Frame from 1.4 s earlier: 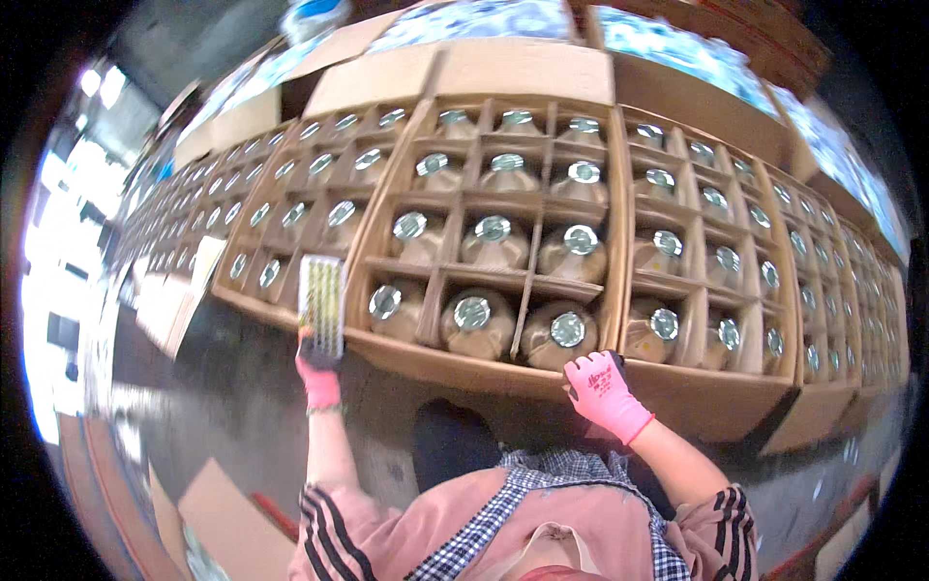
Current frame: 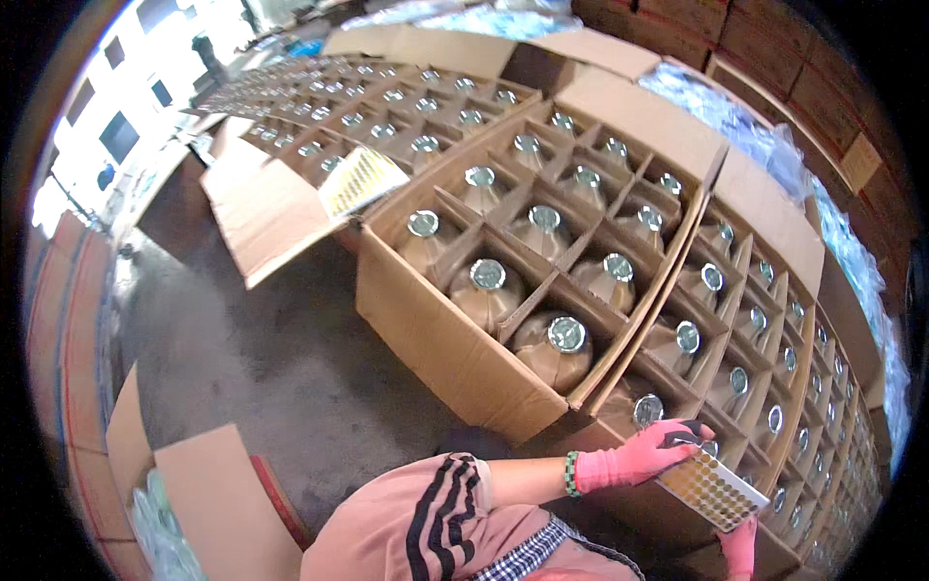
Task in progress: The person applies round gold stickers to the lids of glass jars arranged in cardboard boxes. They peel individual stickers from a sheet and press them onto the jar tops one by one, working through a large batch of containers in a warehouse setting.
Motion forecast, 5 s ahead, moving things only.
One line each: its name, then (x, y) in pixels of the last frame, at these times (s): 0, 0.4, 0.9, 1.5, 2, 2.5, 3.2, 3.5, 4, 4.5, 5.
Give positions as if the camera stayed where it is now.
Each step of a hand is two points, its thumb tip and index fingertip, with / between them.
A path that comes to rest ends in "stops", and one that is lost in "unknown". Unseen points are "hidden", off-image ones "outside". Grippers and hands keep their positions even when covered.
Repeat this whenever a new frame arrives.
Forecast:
sheet of round gold stickers: (713, 489) (695, 474) (690, 443) (702, 473) (700, 486) (681, 500) (686, 487) (677, 498) (680, 486) (676, 522) (680, 518)
left hand: (686, 449)/(695, 444) (667, 435)/(677, 429) (661, 414)/(661, 403) (680, 445)/(682, 438) (673, 476)/(677, 466) (671, 497)/(680, 485) (679, 485)/(679, 477) (677, 485)/(678, 476) (678, 477)/(681, 469) (664, 494)/(673, 486) (669, 491)/(675, 483)
right hand: (719, 532)/(733, 512) (717, 535)/(728, 522) (732, 482)/(760, 450) (724, 481)/(732, 471) (729, 493)/(749, 484) (694, 507)/(707, 499) (695, 497)/(706, 489) (694, 499)/(705, 490) (694, 500)/(701, 488) (740, 489)/(745, 483) (734, 484)/(739, 471)

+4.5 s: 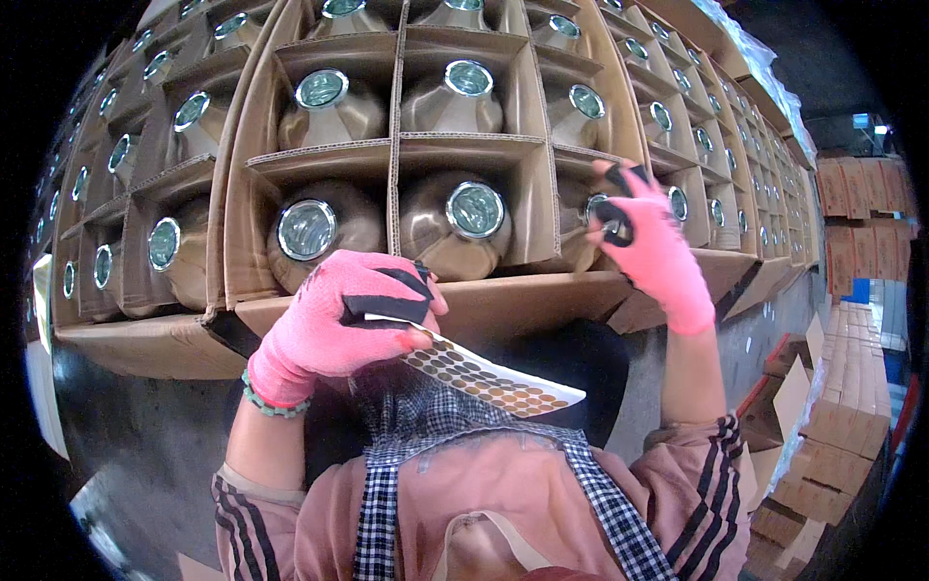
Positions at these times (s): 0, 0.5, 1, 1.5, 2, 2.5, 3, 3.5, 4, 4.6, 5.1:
sheet of round gold stickers: (486, 378) (487, 369) (472, 295) (464, 313) (460, 306) (451, 313) (491, 339) (456, 402) (462, 316) (455, 312) (440, 309)
left hand: (423, 346)/(430, 323) (425, 338)/(430, 316) (442, 305)/(441, 284) (440, 307)/(447, 283) (435, 304)/(441, 283) (431, 300)/(437, 284) (438, 327)/(444, 306) (442, 364)/(446, 350) (432, 299)/(438, 283) (436, 296)/(436, 274) (426, 284)/(425, 264)
right hand: (600, 234)/(604, 222) (589, 227)/(584, 207) (496, 299)/(507, 274) (497, 303)/(507, 283) (497, 298)/(502, 283) (495, 300)/(489, 287) (551, 301)/(551, 293) (464, 244)/(458, 229) (498, 306)/(507, 266) (487, 298)/(490, 267) (486, 303)/(461, 270)

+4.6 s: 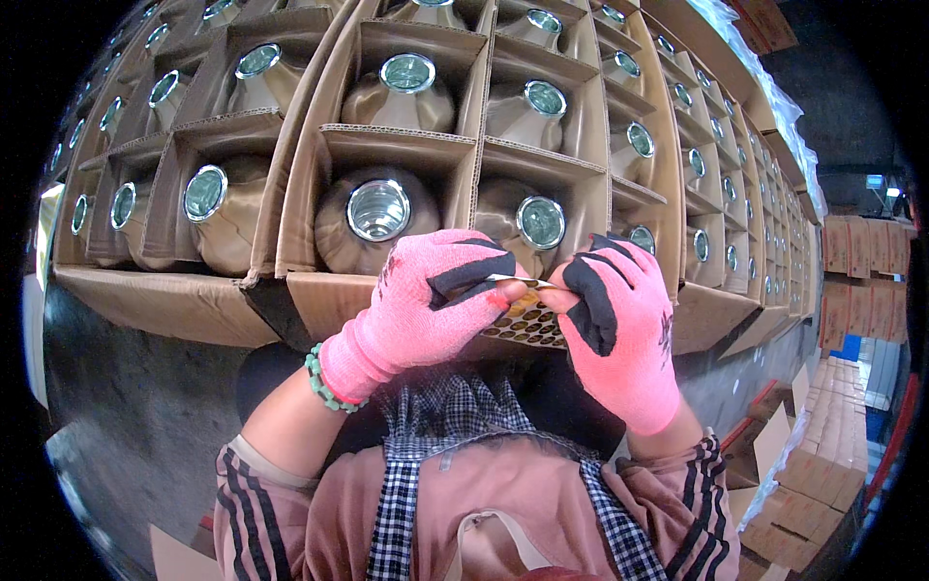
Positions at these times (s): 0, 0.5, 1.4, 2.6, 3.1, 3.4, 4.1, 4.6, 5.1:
sheet of round gold stickers: (525, 315) (513, 310) (549, 349) (553, 275) (519, 275) (510, 269) (531, 266) (563, 297) (564, 291)
left hand: (510, 297)/(510, 277) (502, 285)/(501, 265) (520, 361)/(533, 335) (511, 264)/(514, 248) (506, 263)/(506, 245) (498, 247)/(498, 232) (504, 242)/(500, 229) (528, 267)/(528, 245) (526, 262)/(522, 239)
right hand: (556, 306)/(567, 278) (556, 310)/(545, 277) (495, 232)/(499, 218) (603, 282)/(619, 252) (551, 275)/(551, 238) (548, 279)/(532, 237) (561, 234)/(560, 205) (396, 114)/(396, 97) (392, 72)/(386, 43)

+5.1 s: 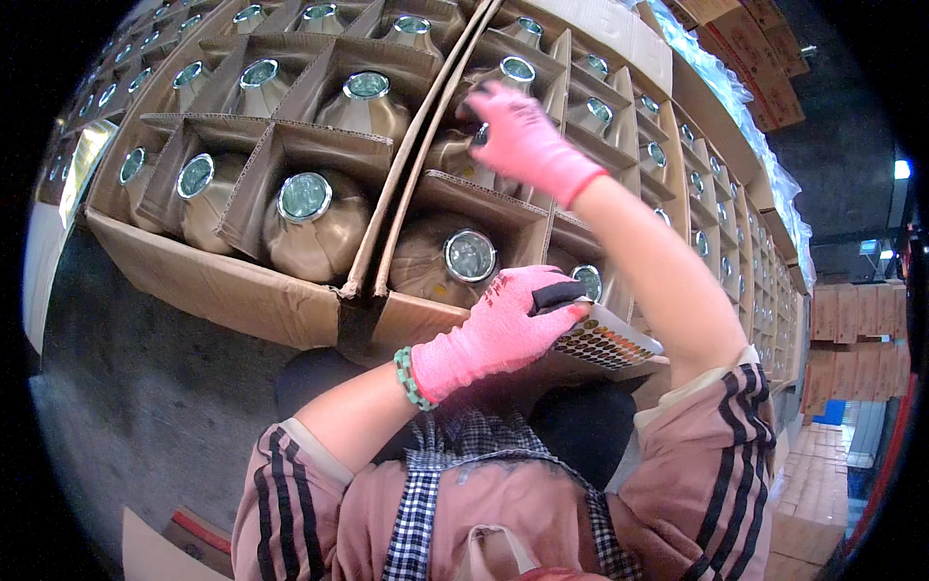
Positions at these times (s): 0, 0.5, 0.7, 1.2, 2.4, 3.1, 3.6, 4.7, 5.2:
sheet of round gold stickers: (602, 337) (583, 310) (579, 313) (559, 306) (559, 303) (598, 333) (604, 302) (600, 333) (609, 344)
left hand: (578, 313)/(574, 295) (561, 286)/(559, 274) (554, 284)/(551, 271) (552, 274)/(550, 272) (549, 268)/(550, 272) (565, 293)/(564, 284) (540, 262)/(538, 255) (561, 318)/(545, 262) (556, 293)/(543, 294)
right hand: (480, 137)/(478, 109) (594, 296)/(612, 280) (593, 291)/(604, 280) (584, 311)/(576, 272) (582, 298)/(587, 281) (572, 199)/(561, 182) (661, 302)/(672, 260) (649, 359)/(671, 331) (653, 355)/(664, 339)

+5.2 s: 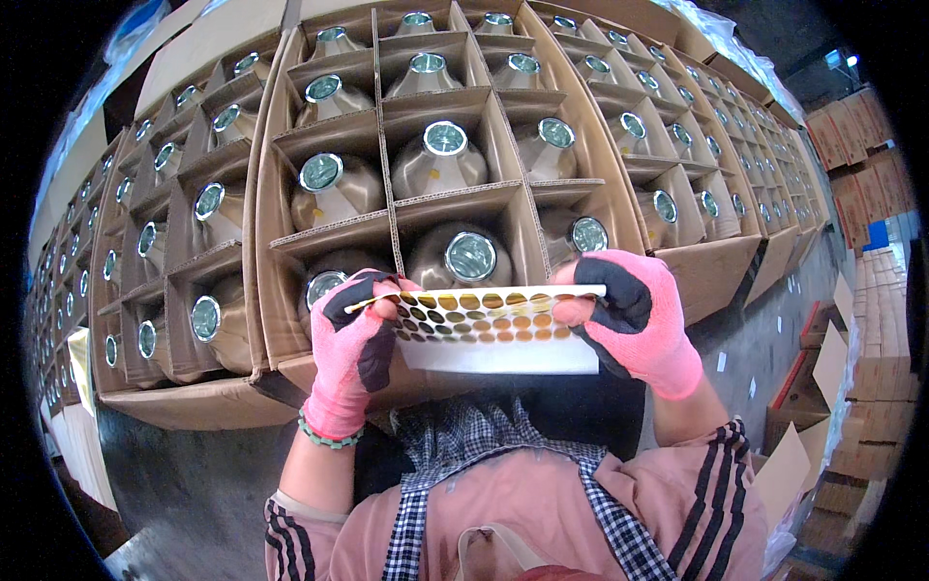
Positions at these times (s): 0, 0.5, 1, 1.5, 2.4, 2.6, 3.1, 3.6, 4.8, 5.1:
sheet of round gold stickers: (491, 325) (491, 322) (492, 324) (491, 323) (489, 321) (493, 318) (485, 303) (486, 316) (483, 309) (490, 304)
left hand: (390, 304)/(402, 302) (384, 297)/(393, 294) (384, 292)/(389, 290) (381, 291)/(388, 290) (387, 282)/(389, 276) (391, 283)/(392, 271) (395, 292)/(397, 284) (399, 297)/(399, 288) (390, 283)/(391, 279) (387, 285)/(388, 273)
right hand: (567, 310)/(568, 286) (575, 296)/(574, 280) (585, 292)/(586, 260) (593, 311)/(582, 285) (542, 161)/(527, 140) (543, 154)/(530, 127) (577, 268)/(579, 224) (567, 294)/(584, 274) (575, 273)/(569, 256) (561, 82)/(560, 49)

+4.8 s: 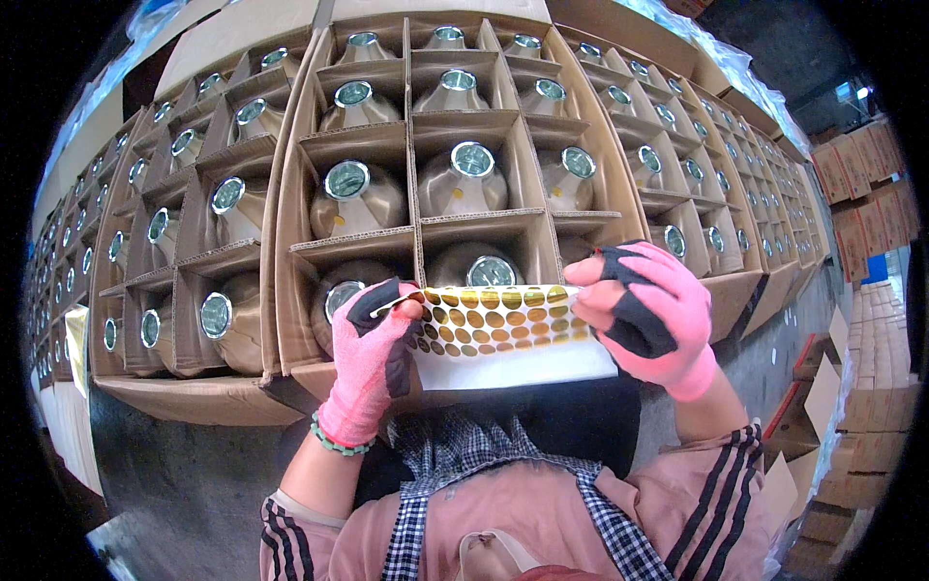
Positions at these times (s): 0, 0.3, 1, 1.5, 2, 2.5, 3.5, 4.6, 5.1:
sheet of round gold stickers: (508, 333) (511, 327) (516, 326) (526, 320) (526, 329) (494, 300) (506, 320) (529, 336) (510, 321)
left hand: (416, 300)/(415, 295) (413, 301)/(412, 289) (441, 296)/(442, 284) (454, 285)/(460, 281) (463, 281)/(463, 273) (441, 299)/(440, 285) (431, 299)/(431, 291) (456, 310)/(457, 296) (462, 298)/(464, 290)
right hand: (596, 304)/(596, 290) (591, 116)/(592, 82) (548, 113)/(544, 99) (559, 99)/(541, 79) (600, 238)/(587, 175) (562, 270)/(570, 233) (589, 302)/(571, 277) (501, 93)/(497, 85) (460, 107)/(454, 93)

